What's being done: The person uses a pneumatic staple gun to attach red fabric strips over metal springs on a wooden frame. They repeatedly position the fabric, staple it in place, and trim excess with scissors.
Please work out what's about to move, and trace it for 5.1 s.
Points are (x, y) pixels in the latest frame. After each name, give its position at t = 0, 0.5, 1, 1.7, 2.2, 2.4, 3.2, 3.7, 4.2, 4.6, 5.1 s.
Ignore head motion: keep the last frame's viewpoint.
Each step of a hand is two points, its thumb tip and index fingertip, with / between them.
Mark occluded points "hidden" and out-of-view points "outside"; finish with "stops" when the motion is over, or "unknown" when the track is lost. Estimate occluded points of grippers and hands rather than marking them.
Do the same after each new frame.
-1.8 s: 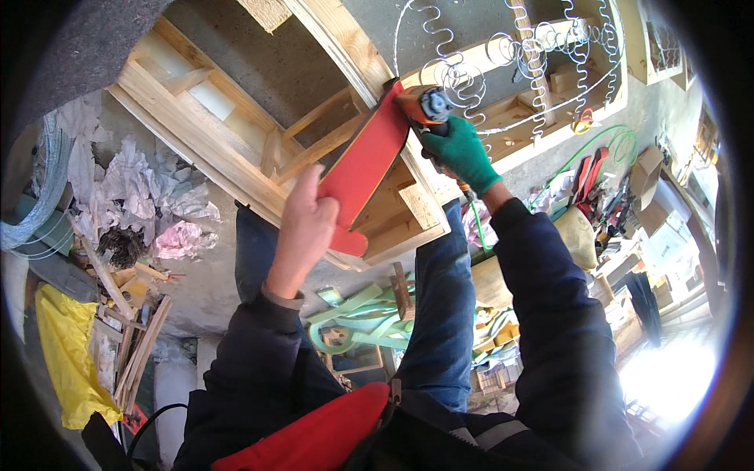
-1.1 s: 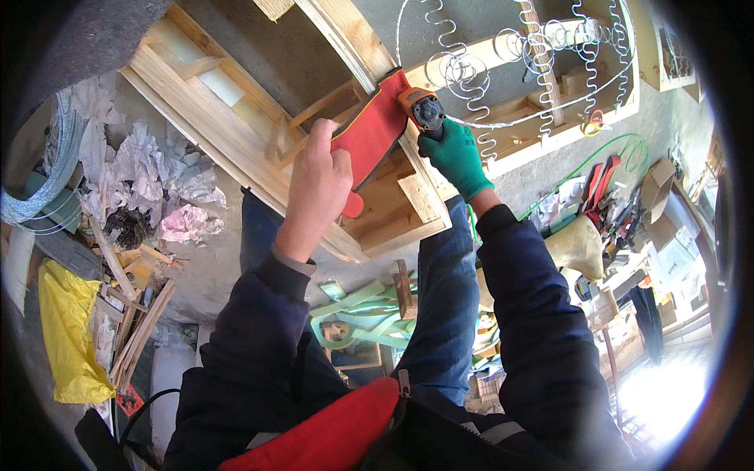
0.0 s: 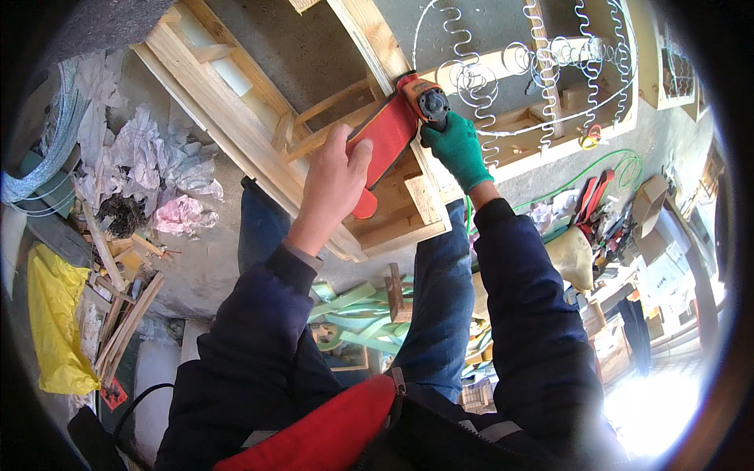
orange pneumatic staple gun: (430, 105) (545, 131) (566, 114) (560, 128) stops
red fabric strip roll: (382, 141) (389, 119) (378, 107) (387, 110) (379, 140) (416, 109) (417, 79) (425, 87) (414, 89) (394, 91) (374, 122)
red and yellow handled scissors: (590, 137) (590, 137) (590, 137) (593, 148) (549, 165) (512, 132) (445, 145) (438, 134) (438, 131) (439, 128) (438, 123)
left hand: (368, 141)/(355, 139) (378, 123)/(351, 116) (375, 100)/(336, 81) (382, 102)/(351, 90) (387, 129)/(375, 122) (443, 70)/(424, 80) (450, 27)/(435, 43) (463, 37)/(450, 53) (449, 39)/(439, 55) (431, 38)/(416, 57) (394, 57)/(398, 74)
right hand: (424, 124)/(428, 126) (521, 140)/(544, 132) (540, 122)/(559, 120) (591, 143)/(586, 144) (557, 181)/(546, 154) (529, 150)/(508, 119) (436, 164)/(449, 134) (429, 150)/(440, 122) (429, 147)/(442, 119) (431, 142)/(442, 118) (431, 138)/(441, 118)

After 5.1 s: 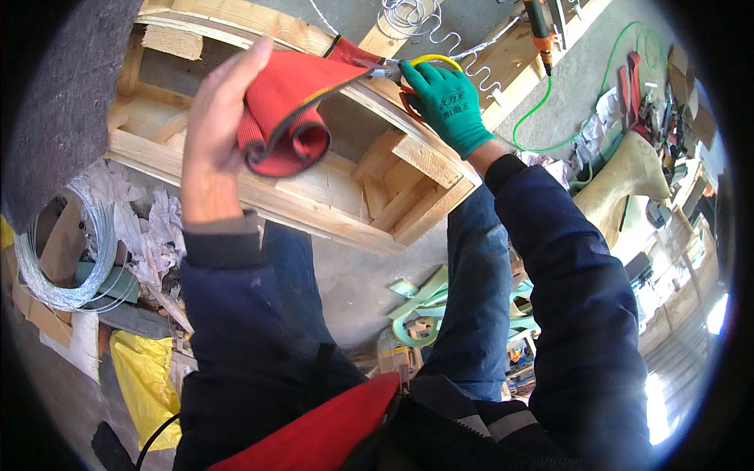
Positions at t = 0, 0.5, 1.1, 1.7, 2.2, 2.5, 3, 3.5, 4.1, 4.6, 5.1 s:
red fabric strip roll: (289, 112) (312, 134) (327, 122) (316, 110) (324, 87) (323, 87) (312, 92) (312, 96) (311, 99) (299, 103) (287, 107)
red and yellow handled scissors: (406, 73) (403, 76) (401, 77) (442, 111) (430, 107) (417, 99) (416, 97) (414, 95) (410, 92) (403, 85) (390, 82)
left hand: (259, 43)/(286, 53) (263, 72)/(303, 76) (278, 54)/(317, 59) (255, 73)/(295, 72) (262, 39)/(297, 55) (260, 45)/(297, 60) (250, 54)/(283, 70) (251, 61)/(284, 76) (251, 66)/(282, 75) (233, 71)/(264, 83) (223, 81)/(258, 89)
right hand: (409, 92)/(403, 66) (407, 96)/(402, 68) (404, 99)/(401, 71) (436, 91)/(414, 111) (424, 83)/(403, 106) (412, 75)/(395, 100) (412, 72)/(390, 98) (409, 77)/(394, 100) (404, 71)/(387, 89) (398, 67)/(380, 94) (385, 64)/(375, 91)

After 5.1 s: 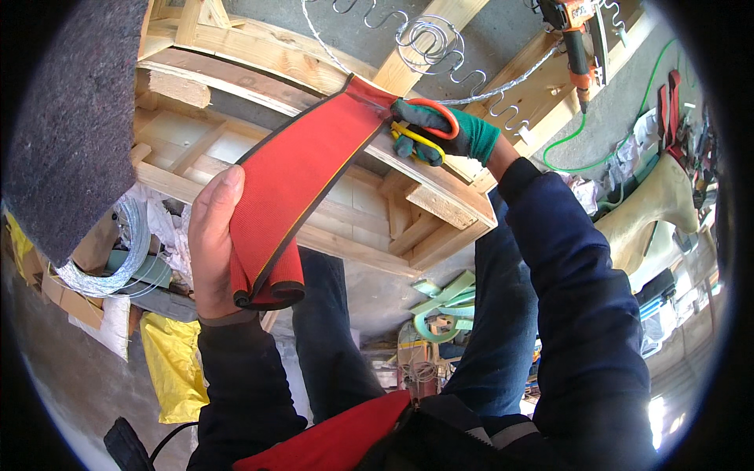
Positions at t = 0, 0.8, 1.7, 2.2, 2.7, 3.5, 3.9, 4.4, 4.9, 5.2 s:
orange pneumatic staple gun: (576, 39) (576, 39) (576, 39) (552, 22) (683, 152) hidden hidden hidden hidden hidden
red fabric strip roll: (292, 188) (283, 203) (402, 272) (458, 377) (572, 310) hidden hidden hidden hidden hidden
red and yellow handled scissors: (408, 124) (391, 116) (405, 218) (483, 340) (568, 302) hidden hidden hidden hidden hidden
left hand: (227, 169)/(263, 169) (234, 173)/(267, 178) (389, 206)/(382, 208) (436, 348)/(433, 328) (533, 311)/(529, 285) unknown
right hand: (402, 106)/(393, 131) (383, 95)/(379, 125) (418, 264)/(418, 194) (544, 58)/(547, 43) (688, 170)/(677, 154) unknown

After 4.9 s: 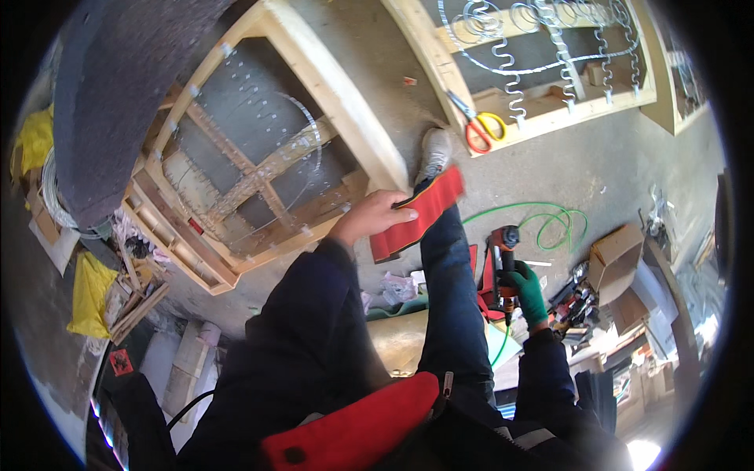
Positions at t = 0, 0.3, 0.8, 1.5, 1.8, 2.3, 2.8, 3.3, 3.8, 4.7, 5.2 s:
orange pneumatic staple gun: (504, 261) (473, 255) (436, 240) (435, 223) (417, 201) (346, 122) (323, 113) (322, 120) (332, 137) (420, 145) (441, 100)
red fabric strip roll: (418, 214) (297, 167) (292, 161) (301, 131) (310, 129) (312, 129) (311, 127) (311, 128) (310, 129) (326, 154) (354, 108)
left hand: (416, 214)/(409, 205) (284, 195)/(283, 179) (279, 151)/(278, 150) (277, 132)/(278, 127) (287, 128)/(283, 127) (290, 127)/(285, 125) (291, 126)/(287, 125) (291, 126)/(287, 126) (291, 127)/(286, 128) (323, 125)/(324, 126) (385, 87)/(382, 95)
right hand: (508, 274)/(503, 268) (491, 257)/(483, 257) (458, 250)/(452, 246) (456, 232)/(449, 225) (439, 212)/(432, 208) (361, 126)/(365, 127) (334, 118)/(343, 118) (335, 125)/(344, 125) (347, 144)/(354, 144) (430, 158)/(432, 156) (466, 128)/(462, 126)

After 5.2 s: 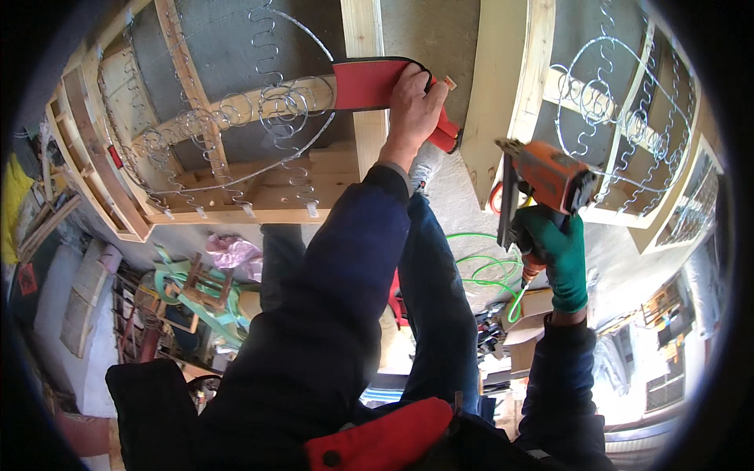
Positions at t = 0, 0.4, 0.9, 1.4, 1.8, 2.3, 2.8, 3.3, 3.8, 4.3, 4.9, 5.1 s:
orange pneumatic staple gun: (542, 188) (394, 78) (370, 80) (371, 115) (474, 148) (608, 185) (594, 184) stops
red fabric strip roll: (383, 88) (368, 85) (373, 86) (377, 74) (381, 80) (355, 135) (294, 130) (304, 119) (437, 161) (412, 154) (386, 152) (380, 151)
red and yellow handled scissors: (500, 195) (500, 195) (500, 195) (500, 195) (500, 195) (500, 195) (500, 195) (497, 204) (376, 172) (363, 157) (368, 149) (362, 135)
left hand: (440, 87)/(428, 92) (419, 85)/(429, 73) (425, 99)/(434, 91) (435, 115)/(439, 109) (437, 96)/(438, 94) (357, 133)/(356, 124) (277, 130)/(268, 120) (331, 67)/(335, 66) (464, 167)/(444, 150) (457, 175)/(432, 166) (426, 186)/(402, 171) (415, 186)/(395, 172)
right hand: (530, 219)/(522, 207) (403, 109)/(410, 110) (378, 113)/(393, 110) (382, 146)/(396, 144) (463, 179)/(466, 173) (592, 189)/(611, 189) (517, 194)/(543, 180) (495, 213)/(507, 189) (363, 184)/(379, 167) (357, 148)/(379, 134) (357, 145)/(380, 131) (354, 133)/(377, 118)

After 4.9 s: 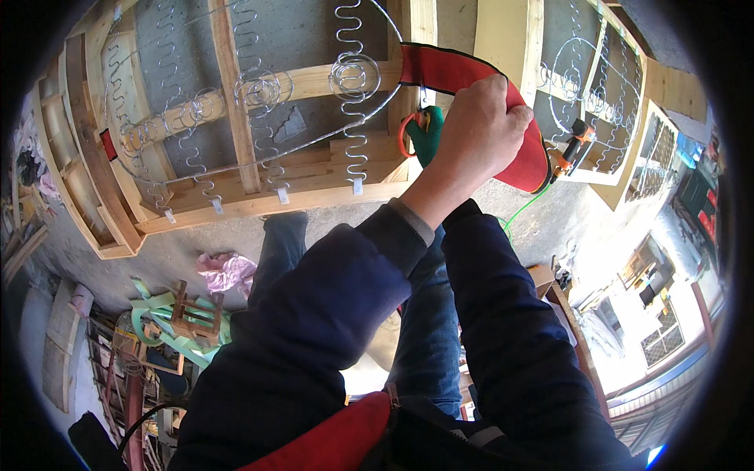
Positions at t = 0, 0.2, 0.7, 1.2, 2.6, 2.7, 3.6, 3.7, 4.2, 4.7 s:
red fabric strip roll: (495, 94) (492, 93) (503, 128) (554, 182) (482, 220) (492, 228) (584, 229) (596, 225) (575, 166) (580, 108)
red and yellow handled scissors: (416, 122) (412, 110) (414, 101) (422, 37) (510, 243) (519, 254) (601, 262) (612, 263) (606, 216) (614, 172)
wooden seat frame with springs: (236, 102) (236, 102) (236, 102) (236, 102) (231, 85) (230, 84) hidden hidden hidden hidden
left hand: (530, 111)/(501, 110) (525, 111)/(496, 110) (518, 110)/(487, 113) (577, 150)/(542, 142) (256, 209)/(250, 195) (256, 216)/(247, 196) unknown
right hand: (406, 120)/(420, 110) (404, 109)/(418, 99) (407, 85)/(422, 75) (418, 54)/(433, 45) (494, 249)/(495, 233) (499, 258)/(501, 243) (583, 258)/(591, 235) (598, 252)/(597, 233) (589, 198)/(579, 187) (594, 142)/(580, 135)

